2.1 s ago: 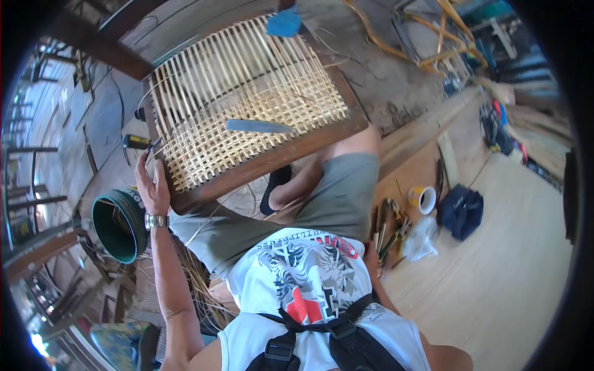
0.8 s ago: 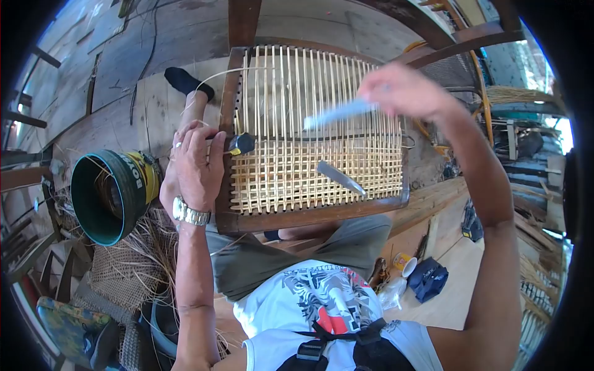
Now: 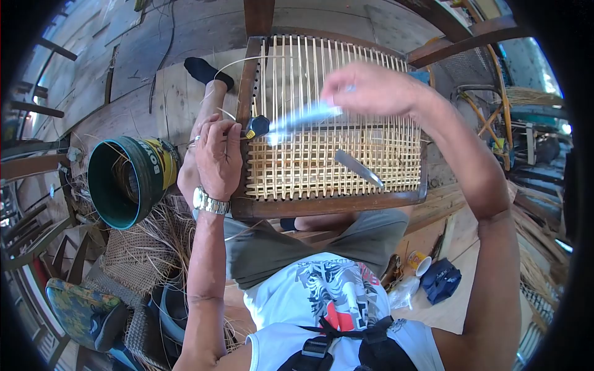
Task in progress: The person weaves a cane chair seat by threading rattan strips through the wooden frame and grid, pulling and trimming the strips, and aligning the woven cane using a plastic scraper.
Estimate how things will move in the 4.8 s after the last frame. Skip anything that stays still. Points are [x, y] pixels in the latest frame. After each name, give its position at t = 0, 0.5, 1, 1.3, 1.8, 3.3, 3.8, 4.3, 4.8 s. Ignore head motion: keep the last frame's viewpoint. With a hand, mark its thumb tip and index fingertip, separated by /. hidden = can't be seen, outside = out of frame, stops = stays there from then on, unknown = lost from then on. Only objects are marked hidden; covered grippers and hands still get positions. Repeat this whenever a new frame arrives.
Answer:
steel knife: [311, 115] [332, 66] [394, 110] [417, 88] [434, 100] [422, 87] [404, 64] [379, 107] [345, 119]
left hand: [236, 128]/[232, 125] [239, 139]/[238, 127] [237, 142]/[235, 125] [237, 141]/[234, 124] [239, 140]/[236, 124] [238, 141]/[236, 126] [240, 140]/[238, 126] stops
right hand: [336, 94]/[334, 98] [359, 76]/[353, 76] [412, 92]/[411, 94] [439, 89]/[436, 90] [453, 116]/[450, 116] [442, 103]/[439, 101] [428, 79]/[422, 84] [399, 92]/[393, 95] [375, 100]/[371, 107]

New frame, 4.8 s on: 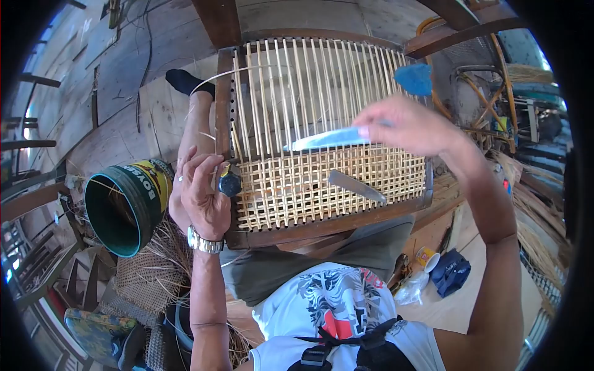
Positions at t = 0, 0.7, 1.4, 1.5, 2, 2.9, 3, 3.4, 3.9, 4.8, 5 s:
steel knife: [336, 137] [310, 99] [395, 134] [413, 79] [412, 86] [360, 134] [372, 90] [389, 135] [404, 71] [426, 60] [417, 104]
left hand: [226, 172]/[218, 158] [214, 168]/[210, 166] [211, 170]/[206, 159] [210, 169]/[204, 157] [211, 169]/[202, 155] [214, 162]/[211, 157] [216, 160]/[213, 157] [216, 160]/[213, 157] [216, 163]/[214, 159] [210, 167]/[208, 156] [210, 167]/[207, 155]
right hand: [370, 112]/[365, 119] [344, 92]/[343, 104] [422, 110]/[417, 110] [427, 108]/[423, 107] [431, 105]/[425, 102] [389, 108]/[380, 107] [402, 95]/[393, 94] [418, 117]/[410, 117] [429, 106]/[418, 104] [446, 89]/[438, 89] [442, 109]/[434, 109]

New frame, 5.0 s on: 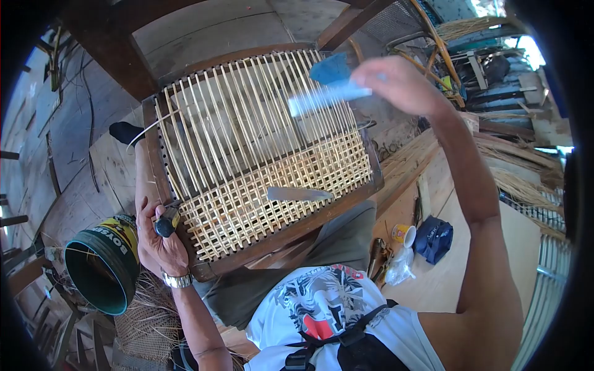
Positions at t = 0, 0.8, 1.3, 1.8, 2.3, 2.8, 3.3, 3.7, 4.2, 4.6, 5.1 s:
steel knife: [330, 96] [358, 73] [376, 118] [391, 118] [383, 89] [299, 55] [286, 150] [315, 129] [351, 141] [354, 87] [340, 140]
right hand: [357, 92]/[351, 94] [383, 92]/[378, 92] [392, 93]/[389, 95] [403, 106]/[402, 106] [400, 77]/[397, 77] [332, 49]/[331, 55] [309, 110]/[307, 112] [337, 95]/[332, 98] [358, 111]/[357, 113] [368, 72]/[361, 74] [354, 106]/[352, 108]

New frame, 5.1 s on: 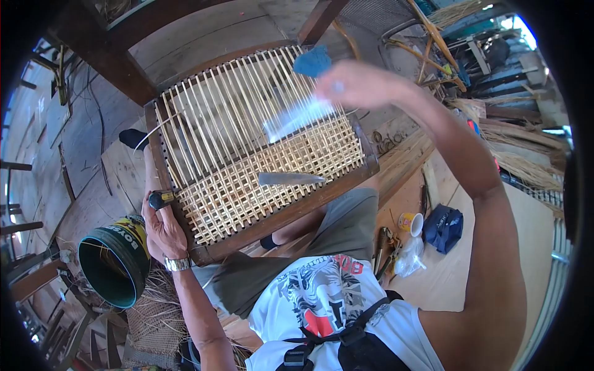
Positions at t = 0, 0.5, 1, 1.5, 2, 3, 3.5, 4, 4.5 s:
steel knife: [302, 114] [312, 42] [401, 133] [388, 216] [375, 258] stops
long dark weaving rod: [259, 148] [259, 148] [259, 148] [259, 148] [259, 148] [259, 148] [259, 148] [263, 146] [255, 128]
long rattan strip: hidden hidden hidden hidden hidden [342, 117] [345, 115] [353, 112] [353, 112]
left hand: [160, 202]/[157, 193] [160, 202]/[156, 194] [182, 254]/[169, 247] [322, 171]/[297, 152] [324, 169]/[296, 147] [324, 171]/[293, 149] [306, 204]/[290, 181] [154, 192]/[157, 198] [129, 179]/[123, 173]
right hand: [327, 87]/[328, 91] [337, 51]/[336, 54] [417, 151]/[416, 157] [368, 265]/[369, 266] [394, 131]/[392, 124] [350, 111]/[360, 109] [355, 105]/[359, 106] [355, 88]/[362, 88] [350, 94]/[353, 93]

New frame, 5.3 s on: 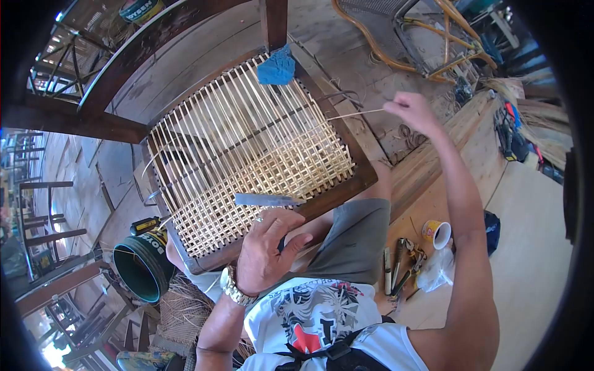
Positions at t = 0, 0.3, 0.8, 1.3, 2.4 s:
long rattan strip: [357, 114] [361, 112] [355, 221] [255, 226] [154, 325]
left hand: [301, 236]/[296, 220] [284, 243]/[275, 227] [243, 366]/[167, 275] [159, 278]/[167, 273] [122, 329]/[125, 325]
right hand: [384, 107]/[398, 111] [453, 109]/[460, 113] [464, 205]/[470, 193] [499, 99]/[496, 98] [465, 92]/[457, 86]

